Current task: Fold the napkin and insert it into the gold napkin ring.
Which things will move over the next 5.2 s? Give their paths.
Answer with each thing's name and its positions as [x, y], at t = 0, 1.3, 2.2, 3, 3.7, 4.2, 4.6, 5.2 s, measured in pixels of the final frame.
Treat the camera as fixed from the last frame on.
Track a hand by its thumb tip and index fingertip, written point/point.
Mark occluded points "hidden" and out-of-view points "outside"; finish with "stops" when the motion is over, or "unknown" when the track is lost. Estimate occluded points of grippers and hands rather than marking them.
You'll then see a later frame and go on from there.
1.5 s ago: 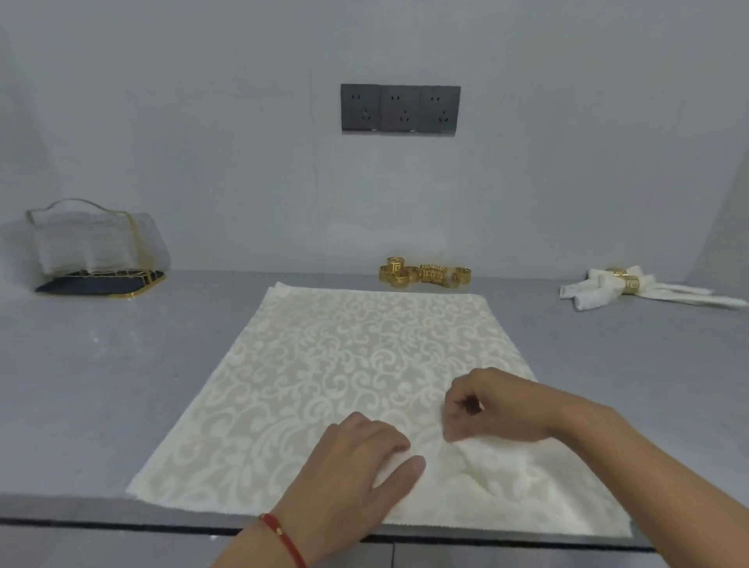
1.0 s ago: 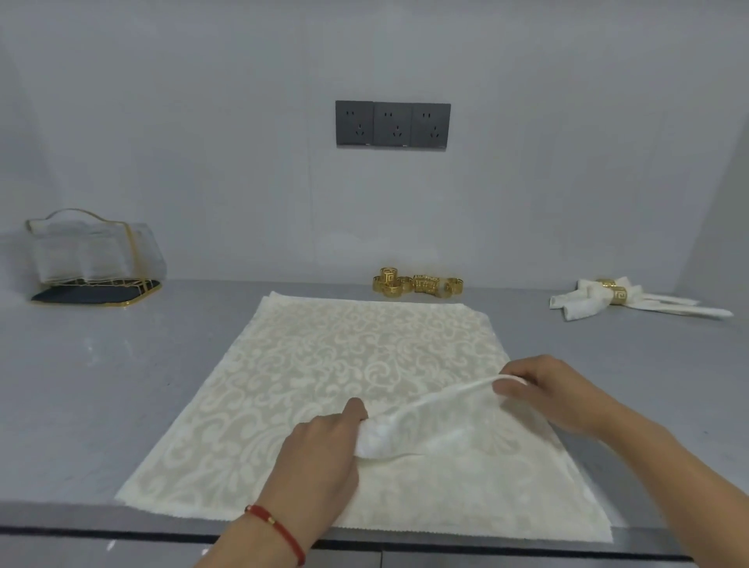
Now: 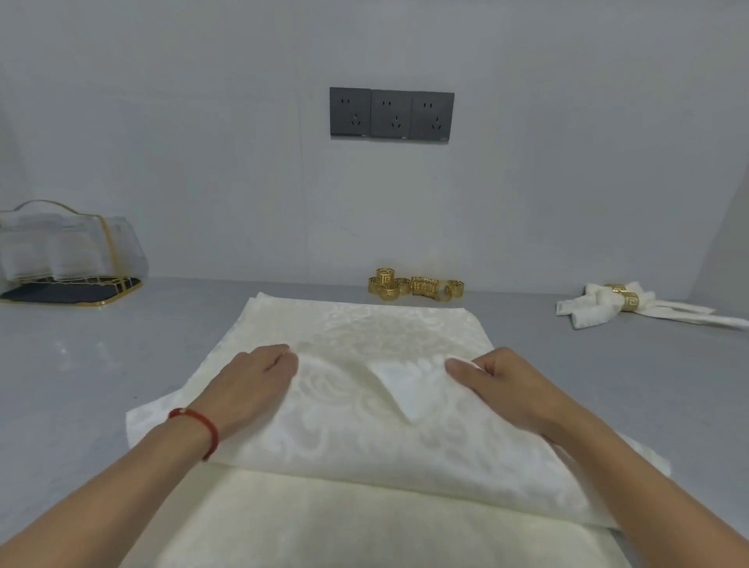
white patterned cloth napkin: [386, 416] [383, 386] [382, 378] [388, 395] [379, 390] stops
left hand: [290, 352]/[271, 374] [373, 346]/[365, 349] [336, 328]/[338, 316] [385, 327]/[391, 321] [370, 321]/[382, 322] [373, 310]/[372, 318] [373, 315]/[382, 309] [373, 311]/[376, 320]
right hand: [446, 358]/[502, 381] [403, 353]/[408, 362] [445, 336]/[442, 328] [396, 308]/[395, 311] [399, 324]/[391, 326] [408, 319]/[392, 319] [402, 311]/[394, 317] [399, 321]/[387, 322]

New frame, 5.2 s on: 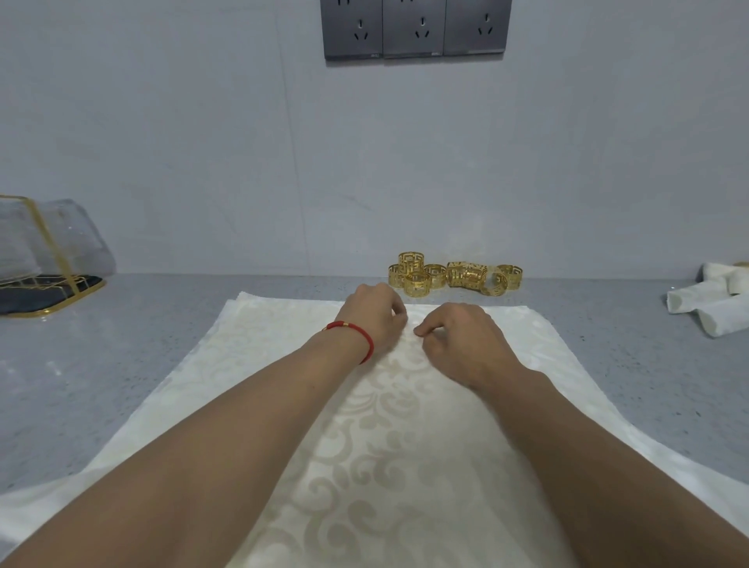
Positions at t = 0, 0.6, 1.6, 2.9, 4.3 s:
white patterned cloth napkin: [410, 439] [411, 445] [401, 451] [418, 448] [418, 462]
left hand: [395, 317]/[401, 330] [391, 323]/[401, 331] [379, 325]/[393, 323] [365, 341]/[385, 338] [341, 361]/[370, 369]
right hand: [434, 333]/[416, 333] [434, 327]/[416, 329] [440, 328]/[428, 331] [461, 348]/[452, 343] [475, 378]/[460, 380]

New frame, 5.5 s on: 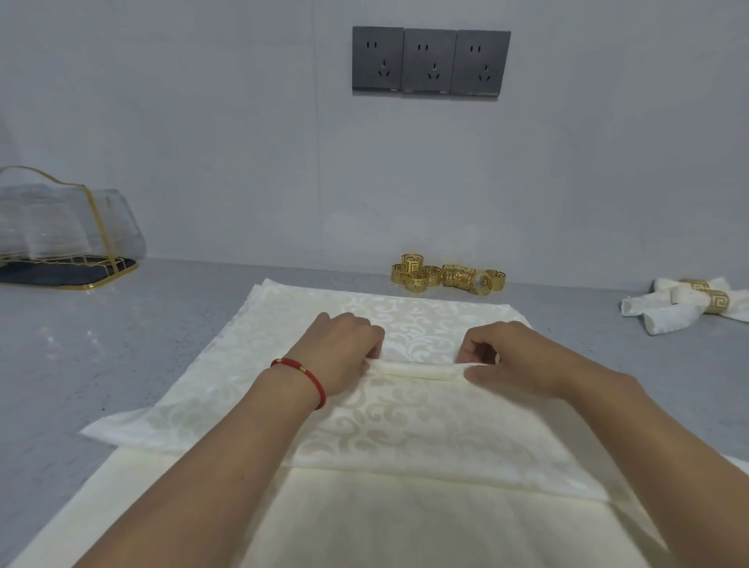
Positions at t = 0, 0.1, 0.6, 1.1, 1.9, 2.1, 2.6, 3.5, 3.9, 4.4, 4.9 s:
white patterned cloth napkin: [410, 422] [412, 423] [422, 423] [420, 413] [420, 402] [421, 404] [422, 395] [421, 408] [423, 419] [385, 406] [398, 412]
left hand: [362, 351]/[373, 352] [356, 359]/[374, 362] [367, 369]/[371, 368] [359, 375]/[371, 374] [345, 372]/[364, 371] [348, 369]/[364, 378] [346, 374]/[359, 372] [337, 386]/[367, 378] [351, 438]/[382, 389] [359, 382]/[370, 371] [354, 407]/[355, 401]
right hand: [470, 371]/[469, 370] [477, 377]/[469, 378] [478, 384]/[475, 380] [482, 376]/[481, 379] [485, 378]/[479, 378] [479, 386]/[482, 391] [480, 380]/[479, 379] [491, 401]/[475, 397] [501, 439]/[489, 433] [392, 388]/[411, 351] [384, 399]/[406, 337]

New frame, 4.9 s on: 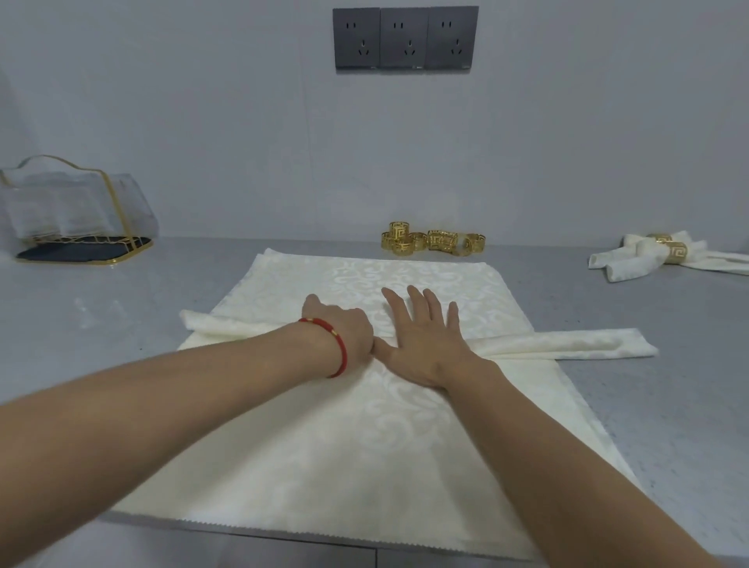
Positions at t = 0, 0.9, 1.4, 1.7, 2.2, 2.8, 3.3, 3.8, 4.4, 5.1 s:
white patterned cloth napkin: [380, 345] [419, 348] [436, 348] [423, 353] [416, 355] [404, 350] [409, 345] [410, 344] [413, 341] [419, 336]
left hand: [343, 342]/[345, 339] [384, 341]/[378, 338] [392, 341]/[363, 348] [391, 346]/[367, 345] [395, 349]/[371, 346] [395, 342]/[372, 344] [413, 336]/[387, 338] [410, 337]/[394, 330] [411, 342]/[407, 330] [413, 343]/[411, 322]
right hand: [367, 334]/[387, 286] [393, 319]/[386, 290] [467, 298]/[456, 316] [434, 336]/[459, 339] [423, 331]/[434, 329] [411, 342]/[428, 342] [418, 339]/[434, 330] [410, 344]/[418, 324] [418, 343]/[418, 330] [419, 334]/[413, 323]

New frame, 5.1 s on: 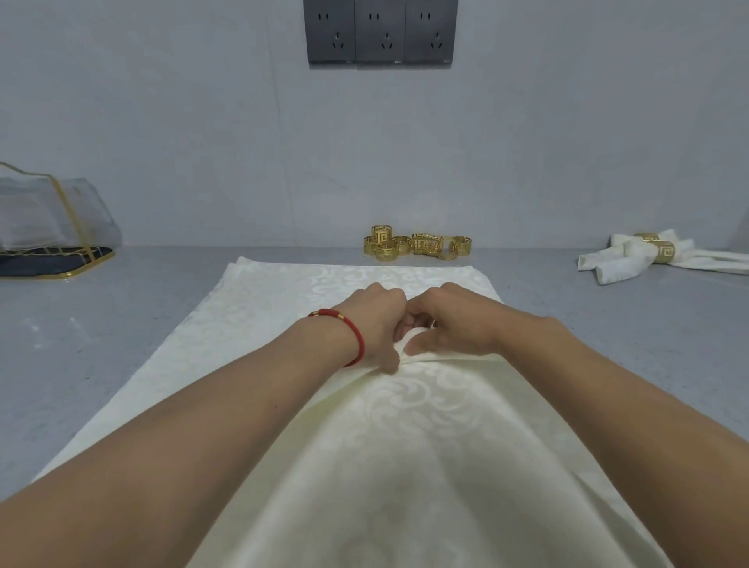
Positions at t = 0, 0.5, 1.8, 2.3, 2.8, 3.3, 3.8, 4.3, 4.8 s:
white patterned cloth napkin: [405, 351] [390, 332] [318, 277] [333, 283] [353, 295] [382, 285] [376, 282] [381, 279] [402, 296]
gold napkin ring: [382, 233] [382, 233] [461, 251] [454, 287] [420, 311] [409, 281] [403, 282] [406, 281] [427, 295]
left hand: [398, 359]/[396, 337] [384, 343]/[376, 320] [289, 303]/[281, 297] [303, 297]/[299, 296] [323, 297]/[325, 300] [349, 286]/[357, 300] [342, 287]/[351, 299] [342, 283]/[349, 294] [366, 292]/[373, 310]
right hand: [405, 349]/[398, 337] [393, 327]/[399, 320] [452, 255]/[459, 232] [445, 293]/[456, 276] [414, 331]/[435, 304] [397, 294]/[427, 279] [407, 296]/[414, 269] [428, 279]/[423, 312] [425, 297]/[421, 304]

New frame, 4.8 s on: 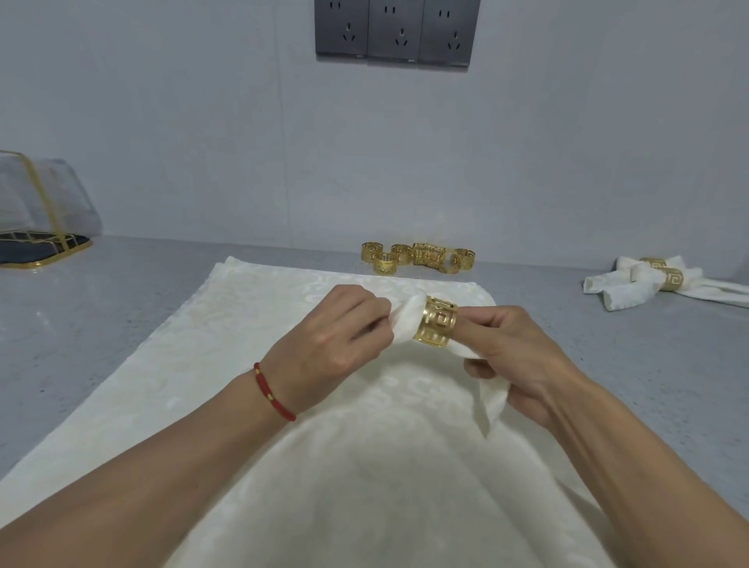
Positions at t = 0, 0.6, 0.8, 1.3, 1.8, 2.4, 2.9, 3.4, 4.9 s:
white patterned cloth napkin: [406, 319] [406, 321] [395, 328] [411, 324] [392, 318] [401, 301] [514, 314] [706, 358] [748, 292]
gold napkin ring: [435, 321] [440, 319] [418, 328] [383, 325] [411, 312] [420, 298] [522, 307] [729, 352] outside
left hand: [366, 312]/[372, 332] [378, 336]/[389, 306] [433, 338]/[431, 291] [393, 338]/[396, 304] [374, 328]/[385, 294] [389, 299]/[400, 284] [516, 304]/[508, 299] [700, 337]/[665, 359] [638, 322]/[633, 261]
right hand: [431, 322]/[426, 328] [429, 318]/[430, 321] [419, 331]/[416, 329] [443, 318]/[439, 319] [447, 294]/[442, 307] [454, 282]/[436, 305] [603, 370]/[593, 359] outside [684, 366]/[668, 358]

